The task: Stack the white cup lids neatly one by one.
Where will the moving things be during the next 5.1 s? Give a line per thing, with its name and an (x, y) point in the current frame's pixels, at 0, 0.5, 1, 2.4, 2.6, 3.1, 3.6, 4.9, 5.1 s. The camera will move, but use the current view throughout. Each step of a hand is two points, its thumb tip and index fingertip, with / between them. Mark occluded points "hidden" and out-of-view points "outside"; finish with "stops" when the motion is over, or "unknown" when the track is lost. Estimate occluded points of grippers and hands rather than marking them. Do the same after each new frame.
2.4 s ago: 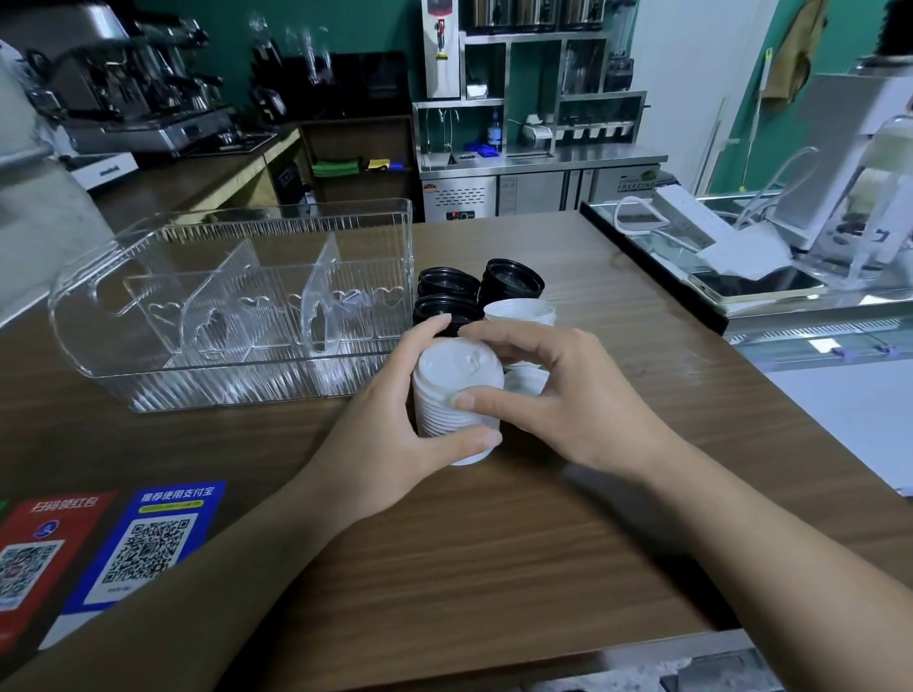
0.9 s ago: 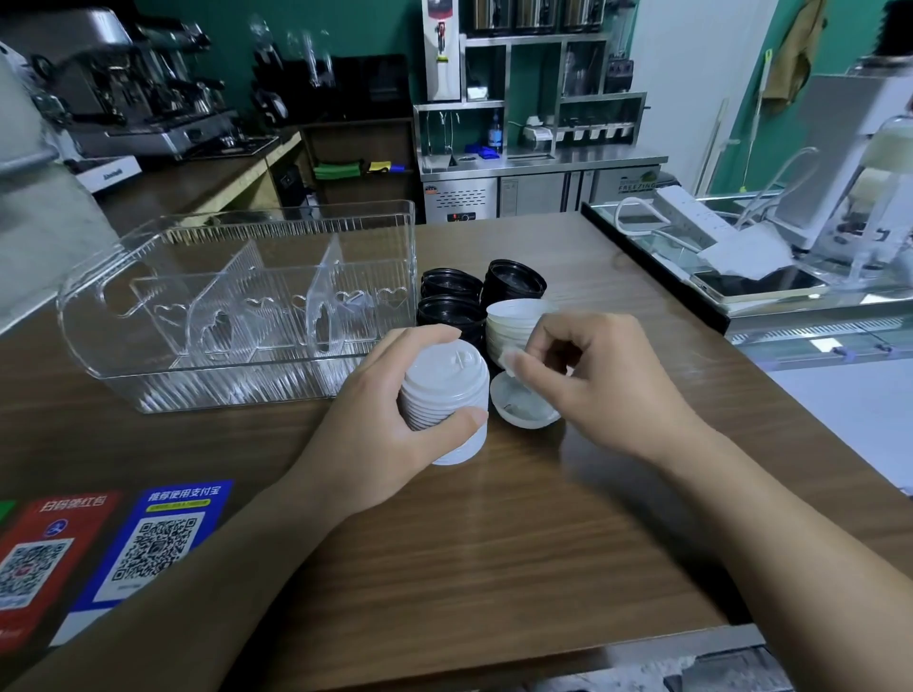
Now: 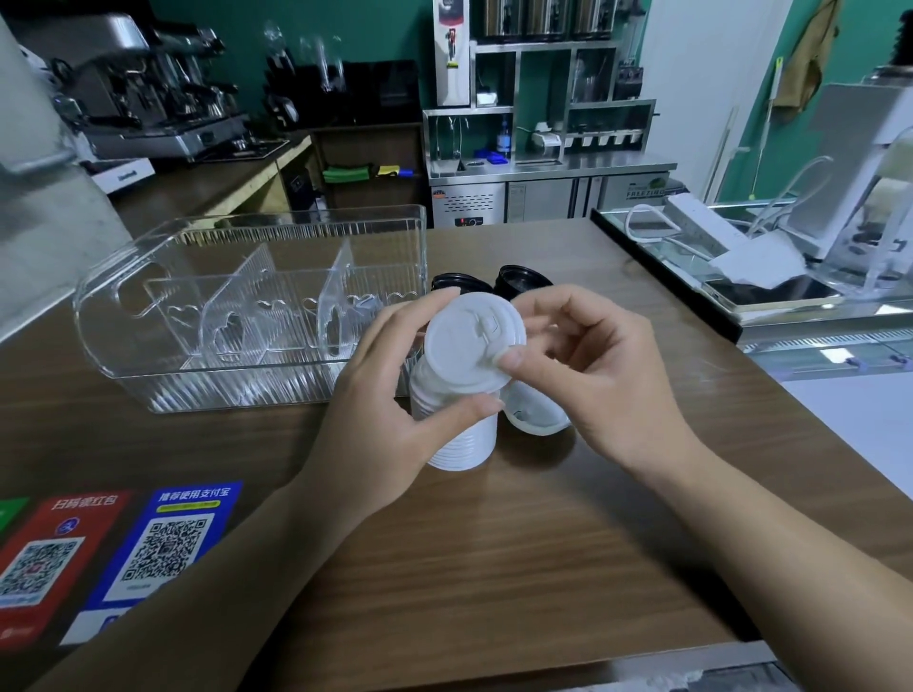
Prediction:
white cup lid: (474, 342) (455, 326) (472, 336) (464, 374) (459, 370) (459, 370) (459, 370) hidden hidden
white cup lid: (536, 408) (536, 408) (536, 408) (536, 408) (536, 408) (523, 397) (528, 380) (465, 329) (467, 332)
left hand: (491, 397)/(449, 299) (461, 373)/(409, 273) (492, 429)/(460, 332) (492, 431)/(460, 324) (494, 421)/(465, 319) (480, 414)/(467, 337) (479, 415)/(470, 338) (478, 379)/(431, 297) (480, 383)/(434, 302)
right hand: (503, 356)/(511, 324) (460, 357)/(457, 255) (487, 354)/(485, 291) (480, 405)/(463, 340) (502, 342)/(490, 343) (503, 426)/(528, 422) (531, 389)/(553, 397) (488, 368)/(496, 281) (485, 376)/(485, 288)

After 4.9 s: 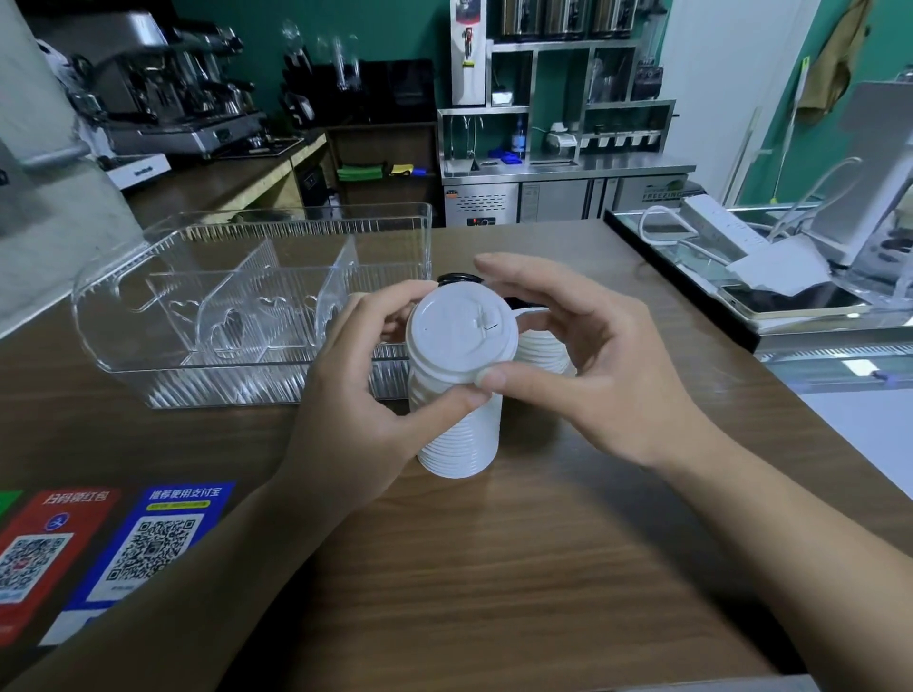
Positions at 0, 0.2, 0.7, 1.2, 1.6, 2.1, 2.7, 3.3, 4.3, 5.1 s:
white cup lid: (462, 331) (464, 335) (470, 345) (460, 374) (461, 373) (495, 349) (495, 349) (495, 349) hidden hidden
white cup lid: (534, 315) (534, 315) (534, 315) (534, 315) (534, 315) (534, 315) (533, 318) (536, 309) (508, 310) (500, 317)
left hand: (476, 384)/(429, 297) (477, 389)/(432, 302) (503, 434)/(466, 323) (495, 428)/(462, 342) (499, 433)/(461, 340) (498, 430)/(467, 344) (513, 396)/(492, 341) (522, 397)/(511, 324) (515, 373)/(479, 262) (536, 388)/(479, 297)
right hand: (486, 373)/(497, 282) (483, 381)/(485, 289) (486, 366)/(489, 314) (481, 389)/(475, 344) (485, 401)/(478, 348) (524, 334)/(518, 309) (533, 343)/(531, 340) (542, 316)/(547, 322) (557, 279)/(546, 333) (505, 351)/(520, 285)

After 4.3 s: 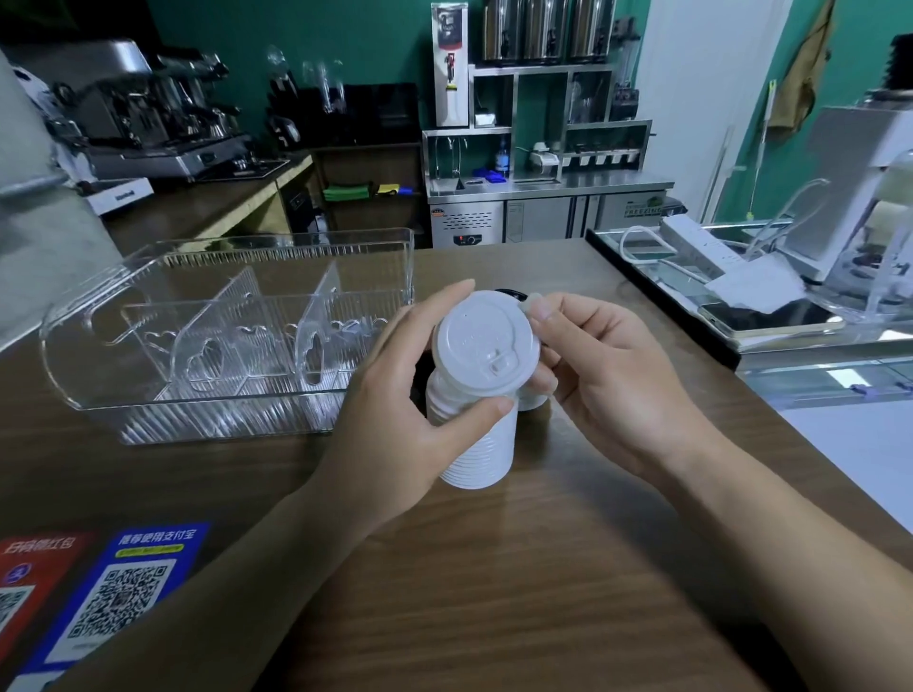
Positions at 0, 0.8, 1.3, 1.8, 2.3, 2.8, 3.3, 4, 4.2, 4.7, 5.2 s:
white cup lid: (486, 342) (480, 349) (472, 379) (475, 381) (476, 381) (476, 381) (476, 381) hidden hidden hidden hidden
white cup lid: hidden (536, 368) (536, 368) (536, 368) (536, 368) (515, 355) (515, 314) (480, 345) (472, 347) (469, 363) (479, 372)
left hand: (498, 403)/(458, 292) (518, 418)/(459, 327) (516, 431)/(455, 329) (510, 431)/(468, 332) (506, 415)/(486, 336) (507, 417)/(491, 346) (516, 428)/(483, 333) (504, 404)/(459, 296) (510, 410)/(450, 304) (510, 411)/(443, 324) (532, 433)/(465, 313)
right hand: (536, 309)/(527, 361) (486, 382)/(500, 315) (483, 401)/(476, 356) (486, 405)/(470, 358) (524, 378)/(524, 357) (530, 378)/(526, 379) (535, 329)/(539, 342) (530, 310)/(527, 356) (503, 349)/(516, 295) (475, 401)/(490, 313) (480, 391)/(485, 354)

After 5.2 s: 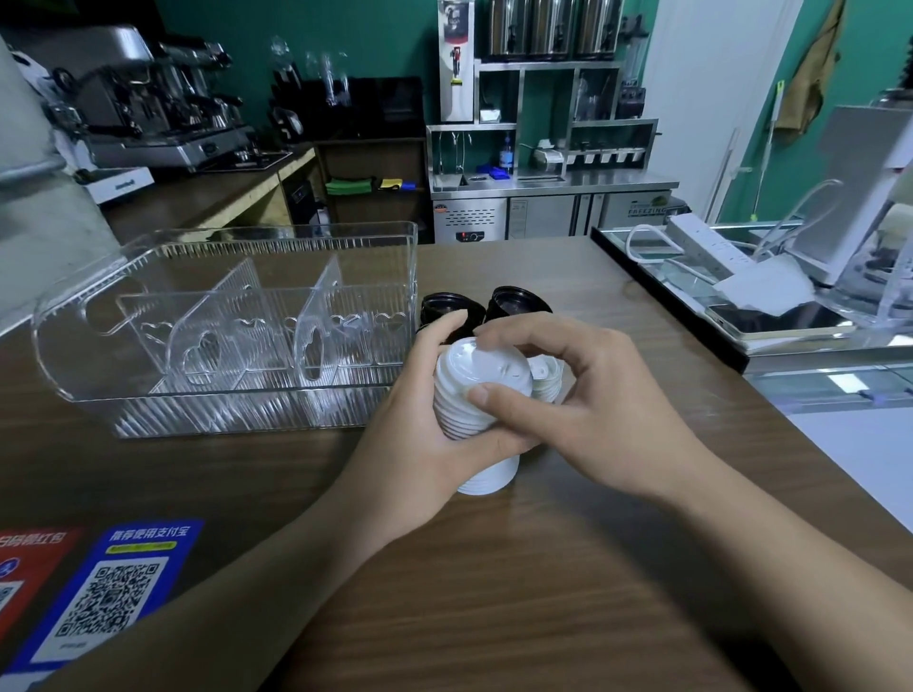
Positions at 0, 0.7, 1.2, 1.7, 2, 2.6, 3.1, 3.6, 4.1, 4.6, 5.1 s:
white cup lid: (546, 371) (546, 371) (525, 356) (524, 348) (523, 355) (535, 297) (501, 337) (486, 355) (496, 344) (484, 378) (484, 379)
left hand: (538, 435)/(469, 310) (522, 438)/(487, 336) (517, 412)/(495, 339) (513, 405)/(498, 346) (517, 411)/(497, 343) (526, 419)/(481, 297) (517, 398)/(470, 282) (519, 410)/(453, 317) (531, 417)/(468, 313) (531, 440)/(464, 321) (532, 438)/(474, 320)
right hand: (485, 390)/(490, 352) (492, 400)/(476, 354) (520, 393)/(518, 391) (526, 396)/(542, 386) (525, 387)/(528, 390) (578, 279)/(566, 314) (552, 298)/(528, 338) (474, 416)/(494, 298) (494, 384)/(503, 324) (484, 402)/(476, 360) (493, 405)/(473, 363)

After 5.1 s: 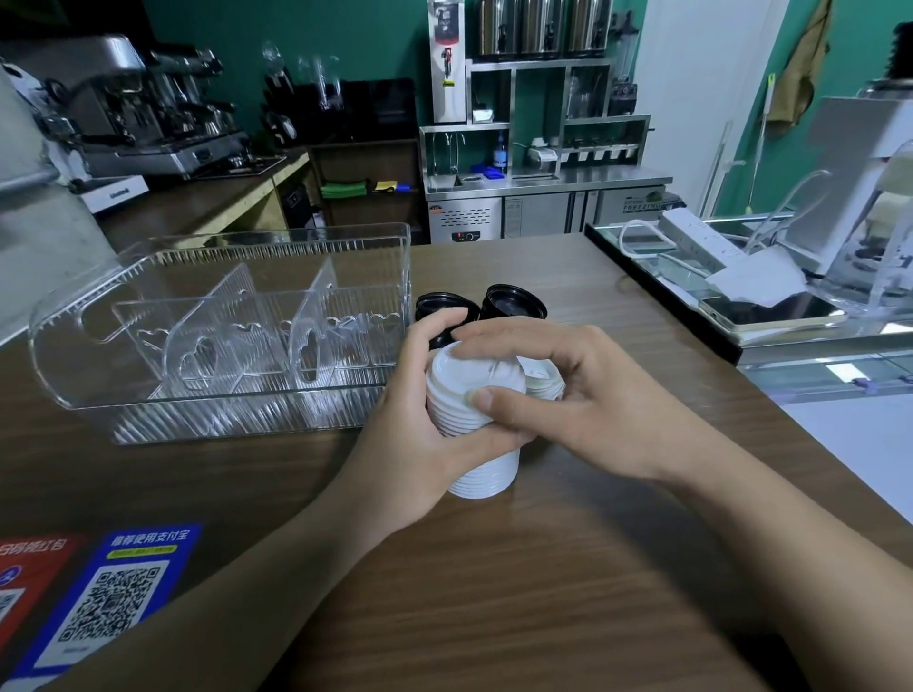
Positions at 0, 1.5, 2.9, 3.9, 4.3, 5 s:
white cup lid: (541, 374) (547, 278) (483, 342) (478, 373) stops
left hand: (526, 433)/(466, 318) (498, 386)/(473, 315) (511, 402)/(439, 308) (528, 428)/(465, 321) (524, 427)/(471, 326) (502, 386)/(485, 330)
right hand: (487, 401)/(466, 360) (571, 280)/(563, 301) (464, 403)/(523, 279) (489, 394)/(473, 353) (490, 403)/(474, 343) (515, 398)/(516, 394)

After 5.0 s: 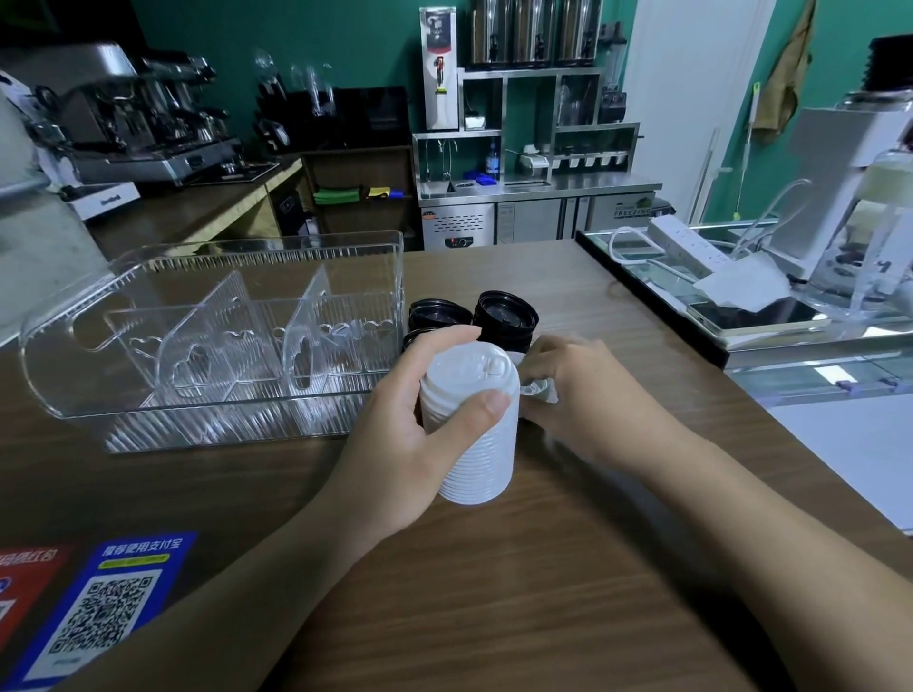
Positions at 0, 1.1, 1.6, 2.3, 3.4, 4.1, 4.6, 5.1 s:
white cup lid: (534, 382) (534, 281) (489, 326) (475, 340) (472, 375) stops
white cup lid: hidden (533, 385) (533, 385) (533, 385) (533, 385) (536, 390) (533, 391) (511, 330)
left hand: (494, 392)/(477, 336) (498, 397)/(459, 311) (501, 400)/(449, 282) (503, 407)/(436, 309) (520, 431)/(455, 313) (505, 403)/(480, 333) stops
right hand: (507, 404)/(508, 400) (579, 278)/(567, 275) (542, 300)/(520, 300) (473, 389)/(489, 297) (473, 400)/(461, 350) (498, 406)/(516, 417) (514, 408)/(522, 409) (520, 345)/(531, 358)

